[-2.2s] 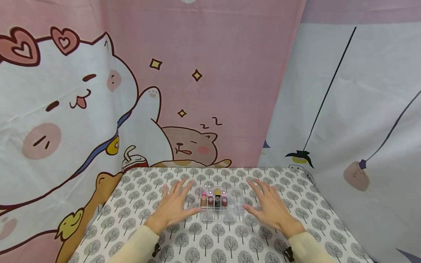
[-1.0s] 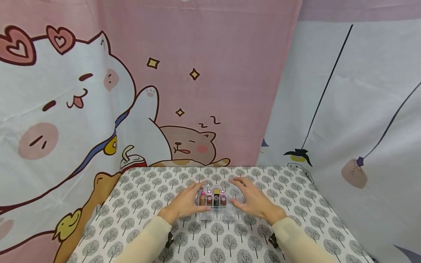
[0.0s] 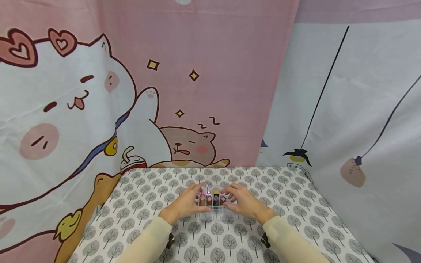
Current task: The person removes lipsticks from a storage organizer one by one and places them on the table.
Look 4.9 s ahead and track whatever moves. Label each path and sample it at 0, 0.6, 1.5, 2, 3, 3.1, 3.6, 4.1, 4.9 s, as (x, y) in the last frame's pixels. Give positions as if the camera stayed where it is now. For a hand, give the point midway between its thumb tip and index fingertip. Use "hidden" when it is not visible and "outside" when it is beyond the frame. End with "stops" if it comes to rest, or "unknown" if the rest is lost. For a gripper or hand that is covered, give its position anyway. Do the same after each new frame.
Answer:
red lipstick with clear cap: (223, 201) (223, 201) (223, 200) (223, 200) (224, 196) (224, 194) (229, 187) (235, 182) (252, 179)
right hand: (227, 200) (226, 201) (226, 202) (226, 201) (228, 193) (228, 192) (232, 186) (239, 180) (256, 178)

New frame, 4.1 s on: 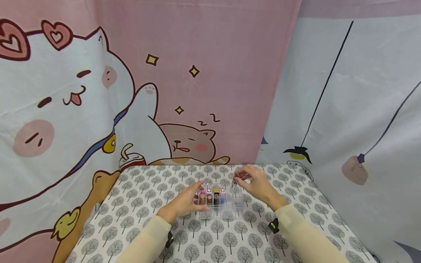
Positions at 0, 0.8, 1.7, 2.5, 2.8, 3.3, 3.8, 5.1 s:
red lipstick with clear cap: (236, 180) (253, 177) (255, 187) (254, 191) stops
right hand: (239, 178) (257, 176) (259, 187) (258, 188) (257, 186) (252, 184) (242, 186) (223, 197)

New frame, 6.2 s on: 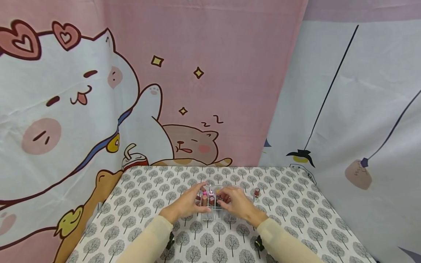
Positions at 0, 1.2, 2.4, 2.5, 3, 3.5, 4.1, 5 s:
black lipstick tube: (218, 202) (219, 201) (223, 193) (224, 193) (230, 188) (240, 186) (248, 183) (262, 180)
right hand: (222, 200) (223, 197) (229, 188) (230, 188) (237, 184) (246, 180) (256, 177) (271, 175)

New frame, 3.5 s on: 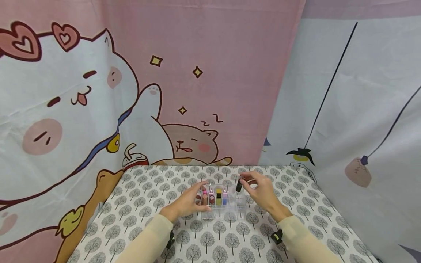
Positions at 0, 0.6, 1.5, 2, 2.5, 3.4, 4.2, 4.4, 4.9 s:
black lipstick tube: (239, 185) (248, 182) (262, 179) (266, 184) (265, 191) (264, 196) stops
right hand: (245, 179) (256, 176) (270, 174) (274, 179) (272, 184) (271, 189) (269, 187) (268, 185) (263, 183)

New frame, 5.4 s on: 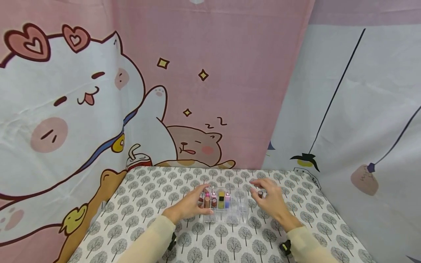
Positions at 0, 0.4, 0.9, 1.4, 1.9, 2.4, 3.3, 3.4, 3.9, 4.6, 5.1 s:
rose-brown lipstick with clear cap: (214, 203) (214, 203) (214, 203) (214, 203) (214, 203) (214, 202) (213, 201) (213, 201) (214, 200) (216, 195) (218, 193)
right hand: (256, 187) (245, 192) (230, 199) (222, 201) (218, 202) (217, 203) (217, 202) (217, 201) (217, 198) (220, 195) (222, 194)

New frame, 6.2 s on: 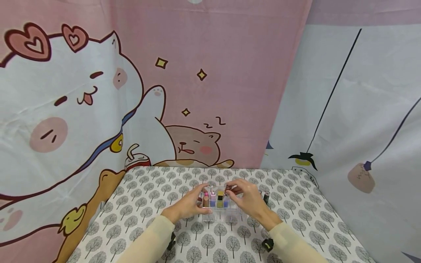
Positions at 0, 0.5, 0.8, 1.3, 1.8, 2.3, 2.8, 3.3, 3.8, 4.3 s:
rose-brown lipstick with clear cap: (228, 190) (236, 186) (240, 184) (248, 182) (257, 179) (265, 178) (272, 181) (277, 186) (276, 191) (273, 198)
right hand: (231, 190) (240, 186) (244, 184) (253, 181) (261, 178) (271, 176) (278, 179) (282, 183) (282, 189) (279, 195)

